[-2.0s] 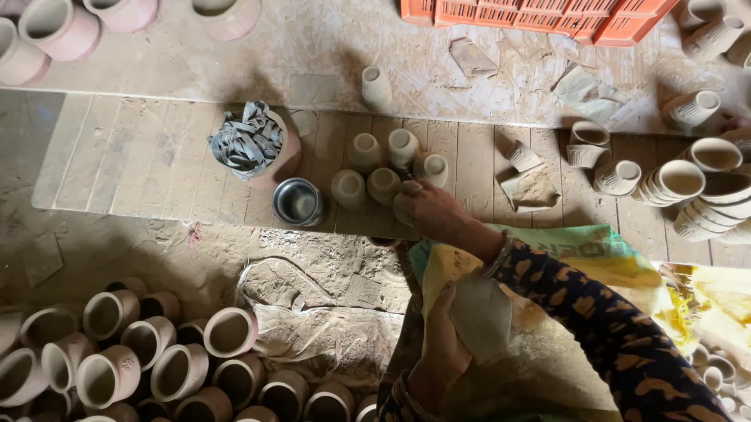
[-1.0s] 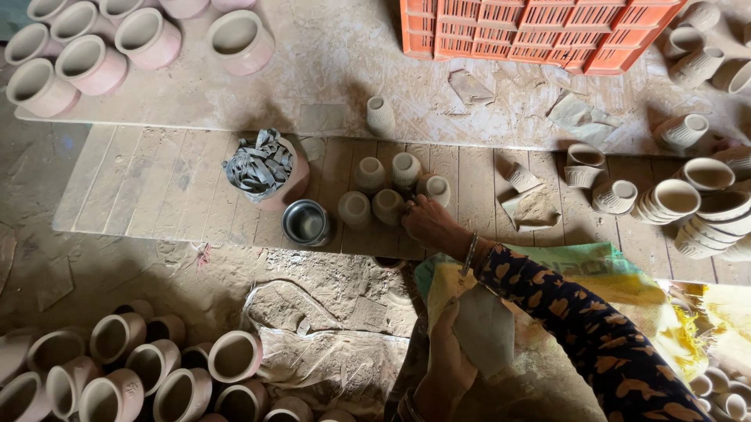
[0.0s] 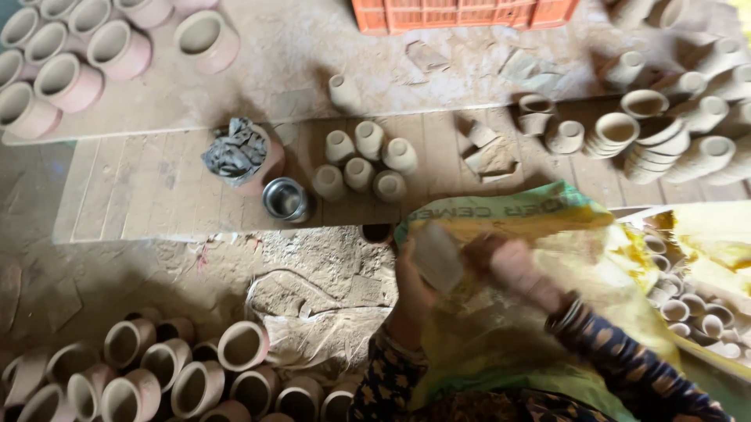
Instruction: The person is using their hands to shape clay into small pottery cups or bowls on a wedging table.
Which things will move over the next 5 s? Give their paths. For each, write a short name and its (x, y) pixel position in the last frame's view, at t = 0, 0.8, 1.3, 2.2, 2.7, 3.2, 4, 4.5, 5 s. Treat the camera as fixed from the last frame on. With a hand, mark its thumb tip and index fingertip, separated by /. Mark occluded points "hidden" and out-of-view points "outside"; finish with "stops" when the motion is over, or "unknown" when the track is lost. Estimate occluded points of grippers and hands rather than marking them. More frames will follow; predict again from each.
flat gray sandpaper piece: (438, 257) (454, 215) (491, 217) (460, 214) (458, 218) (458, 199) (450, 205) (454, 204) (457, 219)
small patterned clay cup: (481, 134) (481, 134) (481, 134) (481, 134) (470, 136) (504, 155) (590, 173) hidden hidden
small patterned clay cup: (535, 107) (535, 107) (535, 107) (535, 107) (535, 107) (535, 107) (535, 107) (535, 107) (515, 102)
left hand: (414, 237)/(435, 226) (433, 186)/(445, 185) (474, 190)/(484, 194) (435, 190)/(451, 183) (430, 198)/(449, 191) (434, 177)/(459, 175) (423, 182)/(447, 175) (428, 184)/(456, 180) (432, 200)/(447, 193)

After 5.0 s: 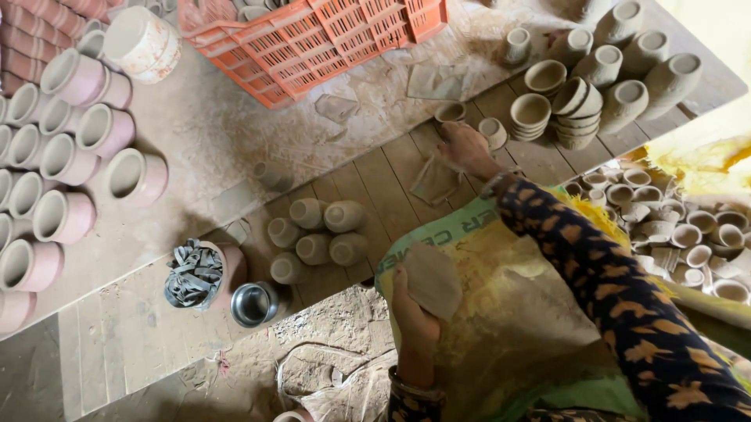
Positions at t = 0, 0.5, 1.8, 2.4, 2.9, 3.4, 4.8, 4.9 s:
flat gray sandpaper piece: (432, 279) (431, 276) (422, 278) (413, 267) (448, 295) (503, 340) (486, 329) hidden
small patterned clay cup: (451, 115) (428, 141) (507, 273) (489, 279) hidden hidden (501, 311) hidden
left hand: (398, 270)/(412, 251) (398, 266)/(414, 245) (390, 266)/(414, 245) (401, 260)/(401, 244) (547, 382)/(570, 362) (478, 295)/(461, 261) (479, 263)/(476, 237) (483, 260)/(474, 233)
right hand: (440, 145)/(445, 127) (439, 158)/(439, 153) (519, 225)/(472, 242) (495, 227)/(460, 253) (481, 329)/(479, 355) (497, 308)/(486, 287) (499, 303)/(493, 290) (501, 301)/(495, 288)

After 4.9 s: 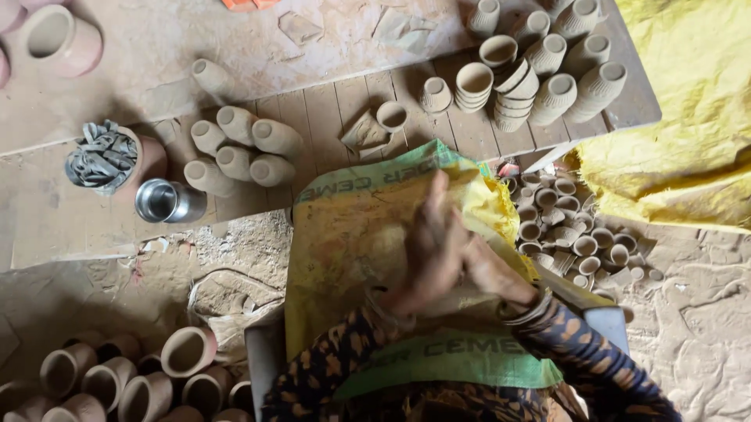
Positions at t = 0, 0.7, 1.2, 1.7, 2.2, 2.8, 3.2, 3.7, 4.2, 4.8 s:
flat gray sandpaper piece: hidden hidden hidden hidden hidden (426, 266) (413, 245) (412, 245) (452, 240) (463, 261)
small patterned clay cup: hidden hidden hidden hidden hidden (449, 266) (486, 240) (468, 245) (468, 229) (470, 227)
left hand: (438, 193)/(434, 171) (446, 226)/(450, 203) (438, 225)/(447, 206) (467, 234)/(473, 211) (470, 230)/(470, 198) (431, 217)/(446, 214) (399, 216)/(408, 213) (479, 264)/(480, 246) (478, 255)/(479, 235) (472, 259)/(476, 244)
right hand: (446, 241)/(443, 233) (451, 246)/(449, 239) (447, 241)/(444, 242) (450, 245)/(444, 243) (460, 234)/(448, 231) (447, 261)/(449, 242) (501, 209)/(465, 219) (471, 223)/(457, 220) (474, 207)/(458, 217) (468, 212)/(459, 205)

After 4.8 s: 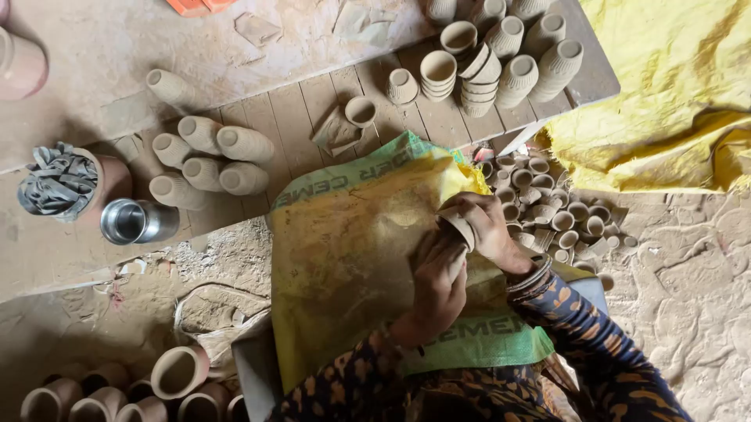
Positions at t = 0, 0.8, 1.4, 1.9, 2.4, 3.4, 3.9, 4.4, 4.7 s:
flat gray sandpaper piece: (453, 260) (377, 343) hidden hidden (321, 325) (456, 378) (444, 350) (469, 386) (401, 323)
small patterned clay cup: (458, 225) (468, 224) hidden hidden (451, 278) (457, 325) (458, 319) (463, 322) (459, 304)
left hand: (462, 258)/(464, 242) (417, 338)/(414, 314) (239, 388)/(229, 367) (252, 353)/(246, 317) (330, 331)/(328, 304) (456, 357)/(451, 336) (460, 364)/(464, 342) (475, 370)/(470, 356) (448, 355)/(452, 339)
right hand: (455, 211)/(445, 204) (488, 204)/(465, 200) (458, 271)/(562, 193) (487, 252)/(440, 147) (473, 260)/(442, 252) (453, 306)/(439, 304) (454, 316)/(445, 307) (471, 307)/(444, 301) (467, 284)/(447, 284)

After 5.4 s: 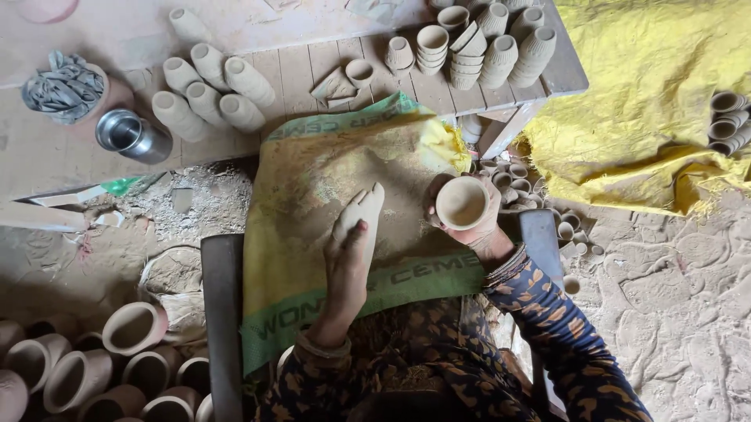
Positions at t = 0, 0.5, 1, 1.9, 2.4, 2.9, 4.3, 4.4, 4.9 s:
flat gray sandpaper piece: (361, 223) (358, 230) (366, 225) (426, 245) (424, 243) (388, 229) (358, 226) (371, 228) (437, 249)
small patterned clay cup: (462, 203) (429, 195) (430, 194) (434, 211) (435, 209) (449, 209) (455, 201) (454, 203) (444, 209)
left hand: (364, 225)/(366, 195) (359, 230)/(360, 202) (374, 234)/(369, 205) (443, 235)/(444, 222) (435, 229)/(436, 221) (392, 231)/(396, 215) (350, 221)/(342, 195) (375, 233)/(374, 205) (450, 245)/(454, 226)
right hand: (479, 173)/(439, 191) (457, 177)/(419, 184) (460, 168)/(429, 180) (427, 206)/(428, 196) (430, 201)/(435, 194) (466, 180)/(436, 187) (483, 163)/(440, 179) (479, 167)/(440, 182) (458, 184)/(429, 198)

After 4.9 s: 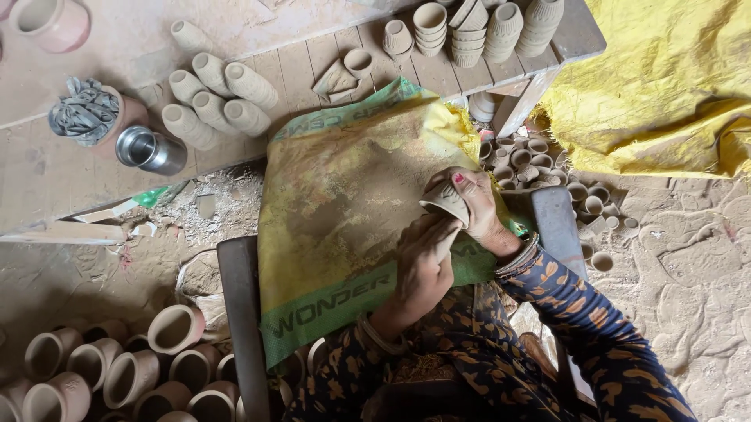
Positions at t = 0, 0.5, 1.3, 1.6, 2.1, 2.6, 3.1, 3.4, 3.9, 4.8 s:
flat gray sandpaper piece: (442, 241) (439, 238) (395, 218) (431, 235) (428, 234) (423, 226) (421, 219) (389, 212) (389, 217) (393, 209)
small patterned clay cup: (446, 200) (443, 193) (445, 191) (437, 196) (438, 198) (439, 199) (435, 201) (432, 199) (434, 202) (405, 195)
left hand: (455, 236)/(458, 217) (440, 233)/(449, 213) (445, 227)/(442, 207) (444, 235)/(445, 212) (438, 230)/(444, 214) (439, 226)/(442, 216) (441, 219)/(444, 213) (431, 225)/(426, 214) (433, 223)/(429, 215) (412, 217)/(413, 208)
right hand: (458, 175)/(431, 190) (455, 171)/(442, 174) (457, 164)/(430, 178) (446, 171)/(424, 181) (434, 186)/(429, 177) (439, 179)/(429, 179) (429, 191)/(429, 180) (436, 177)/(428, 179) (438, 185)/(432, 178) (414, 173)/(412, 177)

